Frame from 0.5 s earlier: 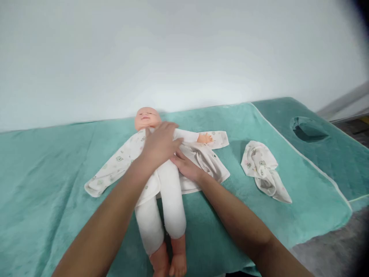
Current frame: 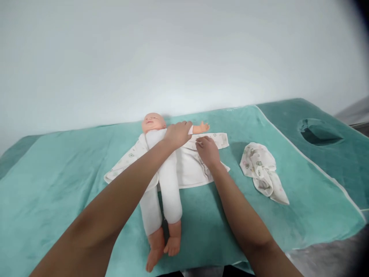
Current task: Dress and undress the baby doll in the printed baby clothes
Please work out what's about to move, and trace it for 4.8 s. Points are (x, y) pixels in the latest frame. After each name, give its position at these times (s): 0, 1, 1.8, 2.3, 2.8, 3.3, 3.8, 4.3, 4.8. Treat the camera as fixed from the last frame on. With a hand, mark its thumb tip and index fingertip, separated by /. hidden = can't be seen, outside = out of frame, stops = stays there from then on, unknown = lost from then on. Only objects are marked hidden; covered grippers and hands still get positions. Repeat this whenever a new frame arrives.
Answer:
printed baby shirt: (182, 160) (195, 163) (147, 183) hidden hidden hidden hidden hidden hidden
printed baby pants: (262, 171) (262, 171) (262, 171) (264, 161) (162, 213) (169, 237) outside outside hidden
left hand: (188, 135)/(189, 129) (192, 139)/(192, 133) (151, 160)/(152, 148) (179, 178)/(183, 162) (152, 240)/(130, 189) (116, 241)/(127, 199) outside unknown
right hand: (197, 144)/(195, 142) (194, 146)/(187, 133) (176, 160)/(173, 158) (248, 175)/(245, 169) (127, 226)/(146, 192) unknown

